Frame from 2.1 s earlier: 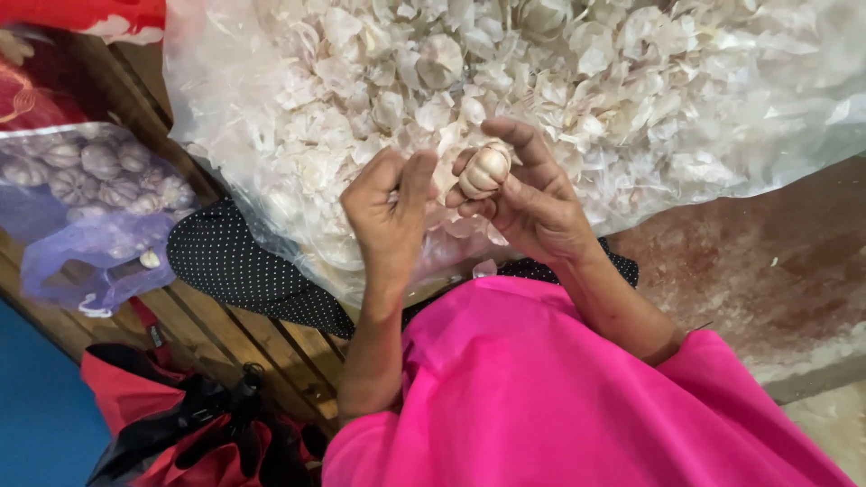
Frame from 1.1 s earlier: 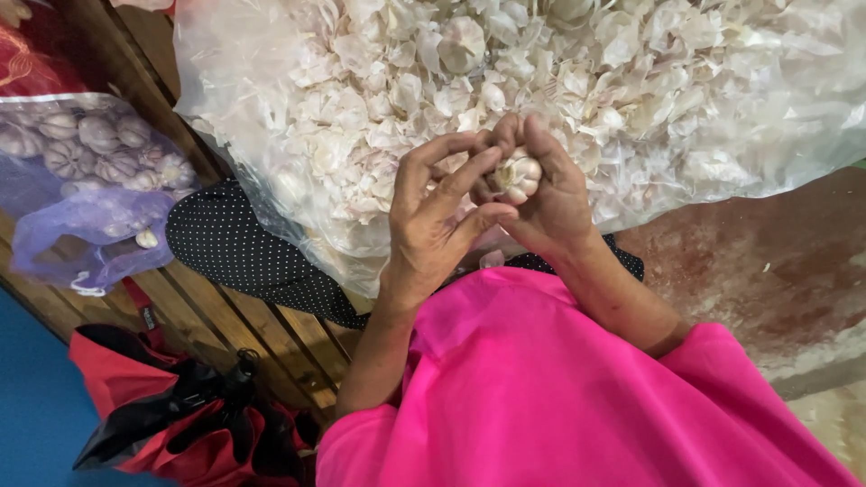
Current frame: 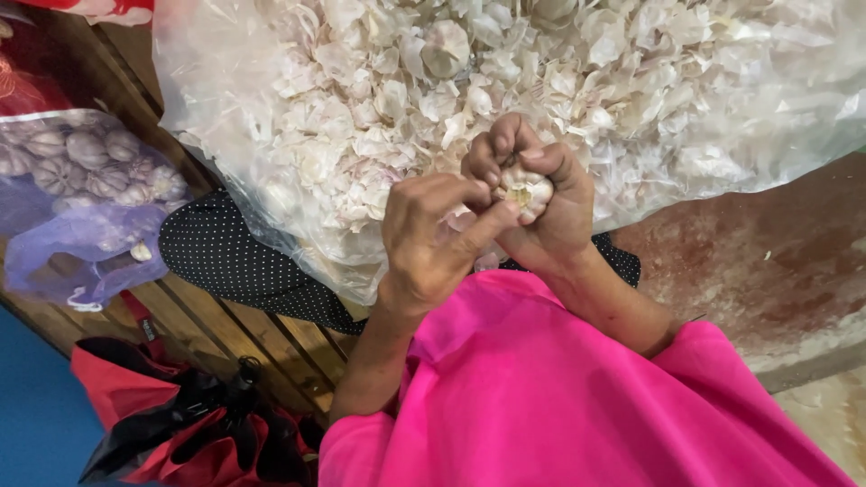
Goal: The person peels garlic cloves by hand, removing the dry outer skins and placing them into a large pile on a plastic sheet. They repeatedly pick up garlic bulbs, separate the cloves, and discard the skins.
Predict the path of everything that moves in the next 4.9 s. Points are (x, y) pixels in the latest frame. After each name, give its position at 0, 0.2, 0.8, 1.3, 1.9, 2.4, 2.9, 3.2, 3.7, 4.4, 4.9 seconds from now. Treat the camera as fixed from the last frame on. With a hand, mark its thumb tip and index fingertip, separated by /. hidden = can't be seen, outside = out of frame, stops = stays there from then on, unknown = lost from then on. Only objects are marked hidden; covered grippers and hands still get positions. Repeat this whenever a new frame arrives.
garlic bulb with exposed cloves: (524, 193) (521, 200) (525, 191) (524, 192) (530, 176) (530, 181) (524, 163) (516, 169) (519, 172) (525, 166) (510, 174)
left hand: (508, 237)/(511, 206) (496, 212)/(501, 200) (517, 186)/(516, 175) (520, 200)/(509, 176) (523, 196)/(517, 179) (504, 180)/(510, 178) (526, 189)/(520, 154) (505, 180)/(504, 164) (495, 192)/(500, 173) (488, 186)/(490, 169) (446, 152)/(446, 135)
right hand: (528, 159)/(508, 146) (521, 170)/(502, 154) (557, 149)/(534, 148) (563, 155)/(534, 153) (567, 127)/(527, 131) (571, 139)/(533, 138) (562, 111)/(501, 136) (551, 124)/(503, 147) (573, 131)/(515, 147) (566, 103)/(519, 145) (532, 106)/(499, 157)

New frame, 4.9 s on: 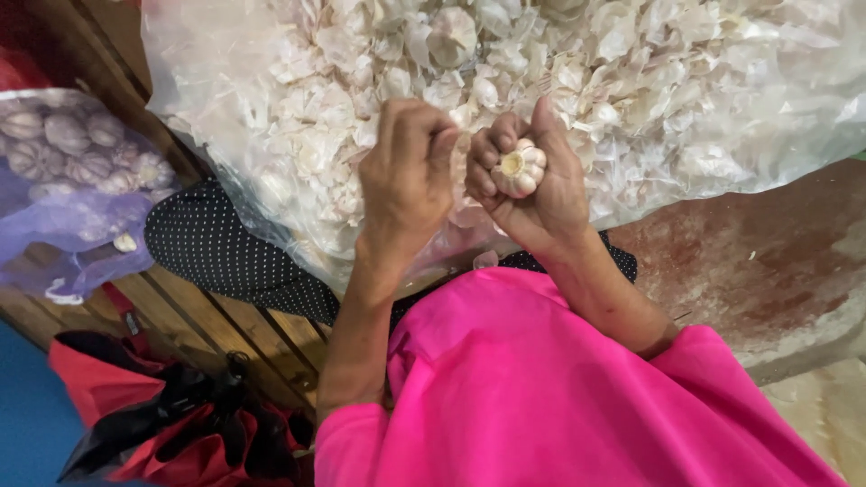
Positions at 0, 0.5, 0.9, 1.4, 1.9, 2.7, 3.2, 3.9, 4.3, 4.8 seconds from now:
garlic bulb with exposed cloves: (520, 168) (501, 144) (496, 161) (469, 154) (460, 158) (458, 178) (462, 200) (413, 207) (403, 210) (405, 220)
left hand: (457, 143)/(455, 126) (504, 179)/(468, 114) (507, 191)/(480, 116) (478, 185)/(455, 117) (378, 192)/(400, 145) (471, 202)/(450, 150) (474, 228)/(453, 176) (435, 232)/(386, 170) (430, 239)/(384, 178) (424, 231)/(404, 200)
right hand: (545, 98)/(510, 150) (537, 108)/(483, 111) (495, 149)/(488, 130) (513, 126)/(468, 122) (496, 159)/(451, 131) (453, 198)/(454, 153) (490, 174)/(469, 167) (471, 154)/(469, 150) (419, 218)/(412, 172) (433, 209)/(424, 183)

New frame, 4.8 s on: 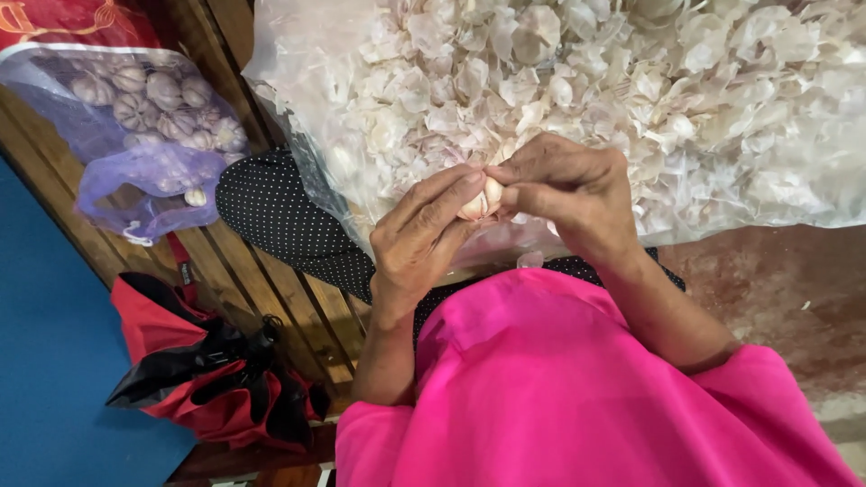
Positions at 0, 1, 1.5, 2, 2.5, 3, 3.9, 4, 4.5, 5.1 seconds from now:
garlic bulb with exposed cloves: (479, 198) (480, 201) (483, 203) (499, 194) (503, 203) (493, 210) (480, 212) (483, 209) (476, 175) (483, 170)
left hand: (494, 211)/(484, 178) (493, 226)/(483, 170) (495, 234)/(476, 179) (515, 210)/(494, 156) (518, 218)/(510, 173) (503, 229)/(512, 185) (490, 254)/(476, 172) (494, 252)/(479, 171) (508, 213)/(469, 144) (507, 210)/(482, 148)
right hand: (501, 194)/(496, 168) (517, 195)/(509, 188) (539, 158)/(531, 137) (514, 203)/(513, 170) (524, 207)/(520, 179) (512, 200)/(508, 198) (508, 188)/(499, 187) (511, 180)/(506, 181) (512, 193)/(500, 150) (508, 184)/(503, 186)

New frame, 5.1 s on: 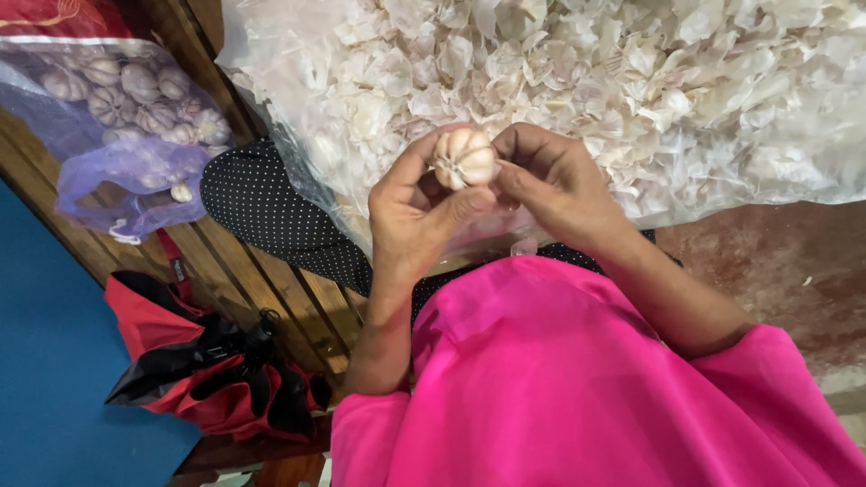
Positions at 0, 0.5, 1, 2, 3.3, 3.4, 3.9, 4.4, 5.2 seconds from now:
garlic bulb with exposed cloves: (464, 157) (463, 166) (470, 175) (461, 186) hidden hidden hidden hidden hidden
white papery garlic bulb: (520, 11) (520, 11) (520, 11) (520, 11) (520, 11) (520, 11) outside outside outside
left hand: (490, 199)/(463, 134) (476, 209)/(444, 134) (462, 194)/(447, 151) (437, 190)/(458, 153) (170, 178)/(127, 175) (154, 173)/(125, 173) (502, 205)/(481, 117) (556, 142)/(565, 59) (686, 72)/outside
right hand: (491, 170)/(486, 173) (484, 183)/(473, 137) (492, 184)/(493, 140) (486, 195)/(485, 170) (619, 78)/(628, 74) (566, 54)/(571, 47) (518, 36)/outside outside outside

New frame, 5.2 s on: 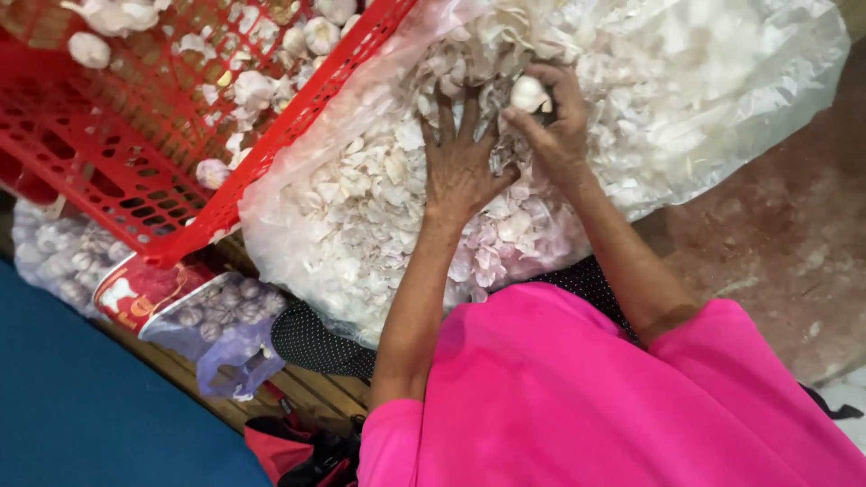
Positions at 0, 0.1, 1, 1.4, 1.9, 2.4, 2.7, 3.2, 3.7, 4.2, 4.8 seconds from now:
white papery garlic bulb: (529, 95) (529, 91) (418, 239) (418, 240) (439, 258) (439, 221) (439, 198) (435, 231) (430, 233) (433, 227) (414, 242)
left hand: (521, 172)/(503, 104) (511, 176)/(501, 112) (410, 245)/(404, 236) (405, 259)/(404, 258) (435, 278)/(424, 289) (427, 257)/(431, 266) (414, 274)/(413, 295) (430, 243)/(417, 224) (436, 238)/(426, 225) (426, 227)/(422, 223) (419, 249)/(401, 229)
right hand: (506, 108)/(528, 75) (507, 108)/(533, 70) (412, 243)/(405, 218) (430, 249)/(412, 225) (424, 224)/(425, 251) (420, 202)/(414, 221) (449, 152)/(433, 181) (441, 188)/(436, 212) (438, 198)/(434, 216) (445, 191)/(431, 207) (432, 217)/(428, 209)

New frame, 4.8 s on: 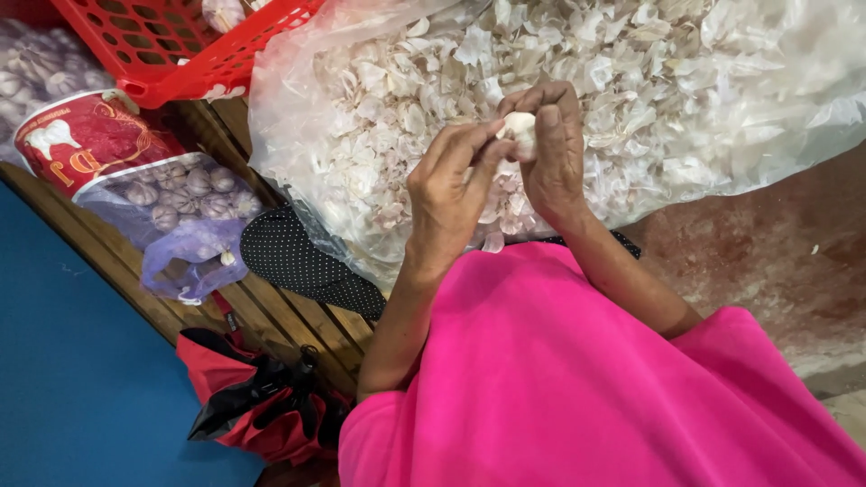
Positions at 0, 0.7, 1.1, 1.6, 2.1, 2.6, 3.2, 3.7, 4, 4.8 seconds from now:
white papery garlic bulb: (518, 135) (500, 135) (501, 135) (511, 129) (497, 148) (496, 150) (499, 139) (505, 135) (496, 137) (502, 148)
left hand: (507, 151)/(498, 120) (469, 131)/(472, 130) (435, 125)/(437, 118) (457, 142)/(453, 131) (487, 167)/(485, 138) (474, 165)/(483, 152) (487, 155)/(484, 143) (483, 152)/(491, 141) (461, 140)/(467, 132) (477, 165)/(482, 158)
right hand: (546, 112)/(529, 107) (497, 155)/(496, 103) (520, 145)/(495, 105) (538, 131)/(501, 105) (502, 162)/(499, 123) (502, 165)/(497, 137) (501, 155)/(511, 123) (509, 152)/(518, 123) (508, 153)/(510, 118) (520, 154)/(503, 120)

